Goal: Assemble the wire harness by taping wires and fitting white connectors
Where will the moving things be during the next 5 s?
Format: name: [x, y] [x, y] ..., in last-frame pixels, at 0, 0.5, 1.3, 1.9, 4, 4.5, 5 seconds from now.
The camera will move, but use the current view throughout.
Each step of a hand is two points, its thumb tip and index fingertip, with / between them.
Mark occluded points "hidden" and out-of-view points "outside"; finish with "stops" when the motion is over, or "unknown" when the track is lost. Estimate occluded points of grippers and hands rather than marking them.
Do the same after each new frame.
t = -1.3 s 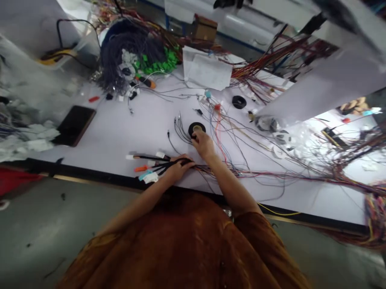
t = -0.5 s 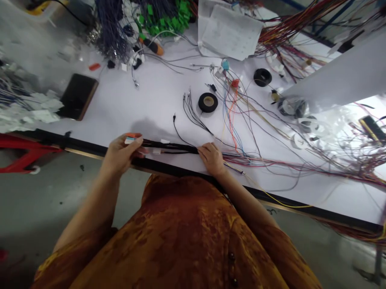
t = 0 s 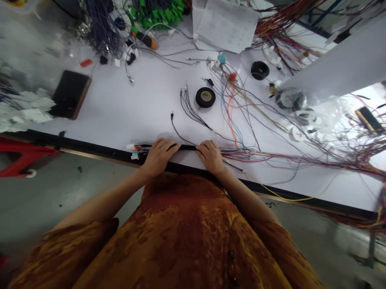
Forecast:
multicolored wire harness with black taped branches: [188, 148] [191, 142] [197, 142] [193, 142] hidden hidden [206, 144]
left hand: [172, 151]/[183, 146] [168, 143]/[179, 140] [197, 144]/[196, 142] [196, 144]/[195, 144] unknown
right hand: [196, 149]/[194, 149] [219, 154]/[224, 142] [232, 154]/[229, 151] [195, 130]/[193, 133] unknown

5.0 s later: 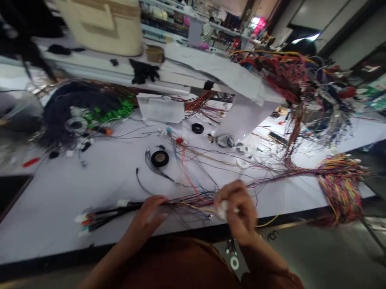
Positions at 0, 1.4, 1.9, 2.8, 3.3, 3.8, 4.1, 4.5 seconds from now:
multicolored wire harness with black taped branches: [164, 203] [151, 205] [151, 205] [151, 205] [144, 204] [152, 207] stops
left hand: [164, 210]/[168, 198] [13, 225]/[42, 228] [56, 237]/[75, 234] [114, 189]/[120, 190] [112, 191]/[122, 193] [107, 195]/[116, 198] [113, 196]/[117, 202] [115, 197]/[119, 209]

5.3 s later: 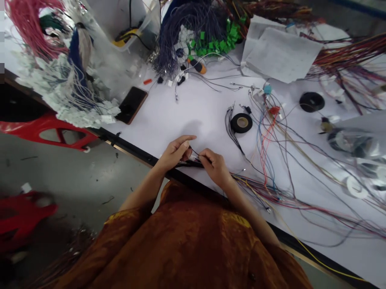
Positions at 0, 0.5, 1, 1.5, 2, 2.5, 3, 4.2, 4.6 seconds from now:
black tape roll with tan core: [241, 123] [241, 123] [241, 123] [241, 123] [241, 123] [232, 144] [218, 163] [220, 153] [235, 159]
multicolored wire harness with black taped branches: [214, 169] [211, 169] [215, 170] [219, 169] [221, 169] [221, 169] [220, 170] [230, 170] [226, 166]
white connector with pink and blue leads: hidden hidden hidden hidden [270, 114] [275, 144] stops
left hand: [191, 141]/[197, 139] [190, 147]/[188, 151] [199, 157]/[199, 155] [200, 151]/[197, 152] [202, 150]/[199, 152] [206, 147]/[202, 150] [208, 143]/[203, 152] [222, 168]/[221, 168] [218, 155]/[218, 149]
right hand: [200, 157]/[201, 161] [199, 159]/[199, 164] [203, 158]/[203, 163] [255, 207]/[251, 202] [255, 127]/[258, 123] [234, 141]/[238, 130] [213, 172]/[220, 154] [230, 154]/[231, 150] [241, 166]/[242, 155]

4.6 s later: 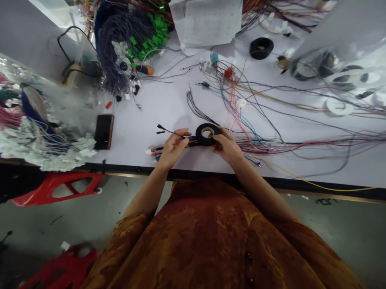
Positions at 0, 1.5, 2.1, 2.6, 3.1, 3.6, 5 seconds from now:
black tape roll with tan core: [207, 134] [222, 136] [200, 147] [221, 132] [196, 129] [218, 132] [208, 134]
multicolored wire harness with black taped branches: [202, 144] [204, 145] [210, 142] [206, 139] [213, 137] [203, 145] [209, 148]
left hand: [187, 137]/[188, 132] [190, 136]/[191, 140] [210, 129]/[209, 133] [201, 136]/[203, 136] unknown
right hand: [214, 137]/[213, 128] [228, 138]/[225, 131] [210, 161]/[211, 145] [220, 133]/[223, 123] [217, 142]/[218, 136] [219, 134]/[222, 124] [213, 132]/[218, 126]

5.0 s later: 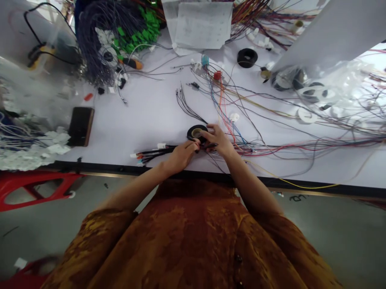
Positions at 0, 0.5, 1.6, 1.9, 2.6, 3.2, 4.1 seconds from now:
black tape roll with tan core: [197, 134] [213, 140] [200, 130] [205, 141] [176, 127] [156, 116] [156, 116]
multicolored wire harness with black taped branches: [198, 147] [198, 146] [205, 147] [194, 144] [190, 145] [188, 147] [188, 149]
left hand: [196, 149]/[198, 151] [199, 141]/[199, 141] [200, 145]/[204, 147] [192, 139]/[193, 141] [194, 141]/[193, 142] [195, 145]/[191, 148] [182, 145]/[180, 148]
right hand: [202, 132]/[207, 126] [209, 145]/[217, 131] [209, 144]/[205, 138] [200, 150]/[203, 142] [194, 154]/[193, 158] [167, 101]/[170, 103] [219, 121]/[221, 123]

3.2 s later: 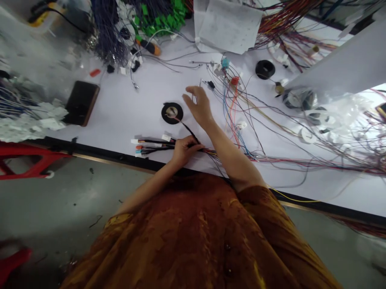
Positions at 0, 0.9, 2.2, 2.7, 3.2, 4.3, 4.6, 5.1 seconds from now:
white connector with pink and blue leads: [242, 125] [240, 123] [148, 134] stops
left hand: [204, 145]/[199, 148] [189, 143]/[186, 146] [194, 154]/[193, 146] [194, 156]/[192, 148] [194, 155]/[192, 148] [188, 151]/[193, 149] [185, 145]/[189, 143] [190, 145]/[195, 143]
right hand: [184, 95]/[186, 97] [231, 126]/[232, 127] [145, 99]/[145, 95] [152, 53]/[152, 57] unknown

